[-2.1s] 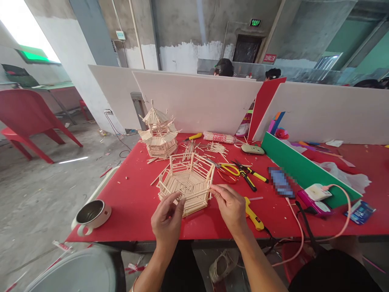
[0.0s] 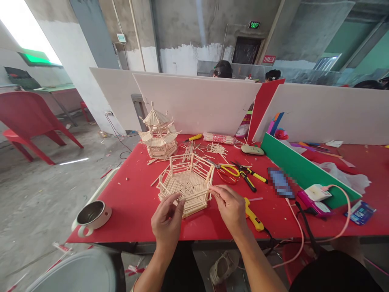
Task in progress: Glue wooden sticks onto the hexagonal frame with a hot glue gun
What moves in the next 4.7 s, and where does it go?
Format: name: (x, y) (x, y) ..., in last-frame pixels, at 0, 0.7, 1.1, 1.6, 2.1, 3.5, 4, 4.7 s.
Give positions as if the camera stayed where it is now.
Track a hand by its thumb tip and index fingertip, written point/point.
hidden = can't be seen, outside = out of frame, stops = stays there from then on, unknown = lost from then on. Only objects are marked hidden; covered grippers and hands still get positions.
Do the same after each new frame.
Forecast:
yellow hot glue gun: (251, 214) (251, 214) (251, 214) (251, 214) (251, 214) (242, 206) (257, 193) (250, 177)
left hand: (182, 204)/(179, 196) (183, 203)/(179, 196) (183, 203)/(179, 196) (182, 203)/(179, 195) (163, 217)/(166, 212) (173, 220)/(170, 234) (176, 227)/(171, 235) (177, 229)/(172, 245)
right hand: (213, 192)/(209, 187) (214, 192)/(209, 187) (213, 192)/(209, 187) (213, 193)/(209, 187) (228, 214)/(224, 213) (250, 218)/(249, 210) (260, 210)/(259, 200) (239, 189)/(259, 190)

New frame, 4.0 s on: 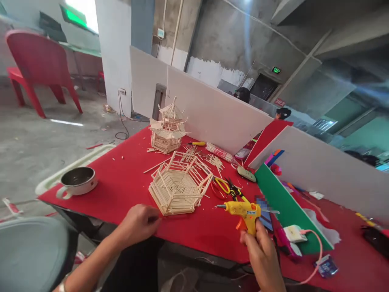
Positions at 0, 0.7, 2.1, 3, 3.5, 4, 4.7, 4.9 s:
yellow hot glue gun: (246, 213) (246, 194) (238, 192) (240, 193) (240, 193) (239, 192) (223, 189) (209, 187)
left hand: (158, 220)/(150, 226) (160, 221)/(150, 236) (159, 211)/(158, 219) (159, 211)/(156, 222) stops
right hand: (246, 230)/(246, 220) (234, 201)/(253, 208) (237, 199)/(246, 200) (241, 199)/(248, 203) (239, 198)/(248, 201) (237, 198)/(246, 200) (221, 194)/(229, 192) (209, 192)/(216, 188)

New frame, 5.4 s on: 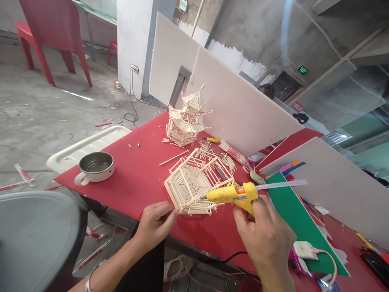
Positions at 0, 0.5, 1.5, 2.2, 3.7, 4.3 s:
yellow hot glue gun: (238, 195) (236, 195) (236, 195) (235, 193) (252, 227) (242, 226)
left hand: (176, 210)/(171, 222) (176, 209)/(171, 222) (176, 210)/(172, 222) (176, 210)/(172, 222) (178, 209)/(171, 220) (178, 203)/(172, 210)
right hand: (242, 202)/(247, 200) (241, 202)/(245, 198) (241, 201)/(245, 198) (241, 199)/(244, 197) (242, 232)/(252, 237) (241, 234)/(247, 231)

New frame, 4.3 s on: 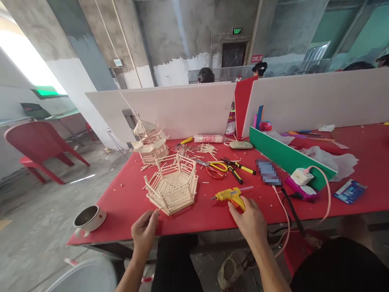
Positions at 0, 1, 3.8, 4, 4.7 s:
yellow hot glue gun: (232, 196) (232, 198) (240, 134) (258, 125) (270, 141)
hexagonal wooden stick frame: (173, 185) (173, 185) (185, 164) (195, 163) (198, 172)
left hand: (158, 211)/(159, 219) (155, 213)/(158, 212) (174, 134)/(165, 132) (182, 135)/(179, 136) (190, 140)/(185, 142)
right hand: (231, 202)/(240, 197) (231, 204)/(240, 198) (251, 143)/(256, 133) (269, 135)/(279, 124) (285, 150)/(291, 137)

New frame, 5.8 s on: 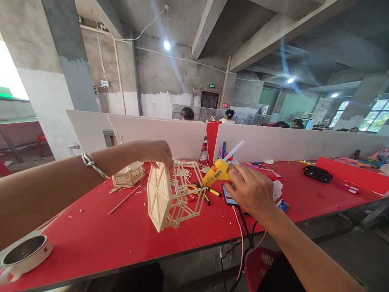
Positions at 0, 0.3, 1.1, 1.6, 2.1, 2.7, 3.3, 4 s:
yellow hot glue gun: (218, 172) (218, 172) (221, 170) (217, 171) (219, 171) (221, 172) (214, 176) (209, 182)
hexagonal wooden stick frame: (173, 194) (174, 194) (175, 195) (172, 197) (173, 197) (174, 198) (177, 199) (177, 202)
left hand: (171, 168)/(167, 168) (171, 167)/(166, 168) (169, 170)/(166, 171) (166, 171)/(163, 172) (166, 171)/(162, 172) (166, 172)/(163, 172) (167, 173)/(165, 173) (166, 175)/(163, 175)
right hand: (231, 177)/(227, 168) (230, 176)/(228, 168) (234, 175)/(232, 169) (229, 174)/(227, 170) (233, 175)/(230, 170) (234, 175)/(233, 170) (222, 180)/(226, 175) (218, 185)/(219, 179)

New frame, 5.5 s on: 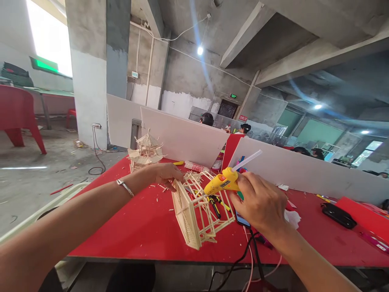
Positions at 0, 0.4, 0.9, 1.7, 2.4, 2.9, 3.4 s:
yellow hot glue gun: (224, 181) (225, 181) (226, 179) (231, 178) (229, 182) stops
hexagonal wooden stick frame: (200, 208) (201, 210) (203, 206) (203, 198) (202, 203) stops
left hand: (185, 182)/(183, 182) (186, 183)/(183, 182) (190, 180)/(187, 180) (194, 176)/(190, 178) (192, 179)/(188, 179) stops
right hand: (237, 184)/(236, 178) (231, 187)/(237, 178) (236, 188)/(240, 177) (236, 187)/(245, 183) (234, 188)/(242, 185) stops

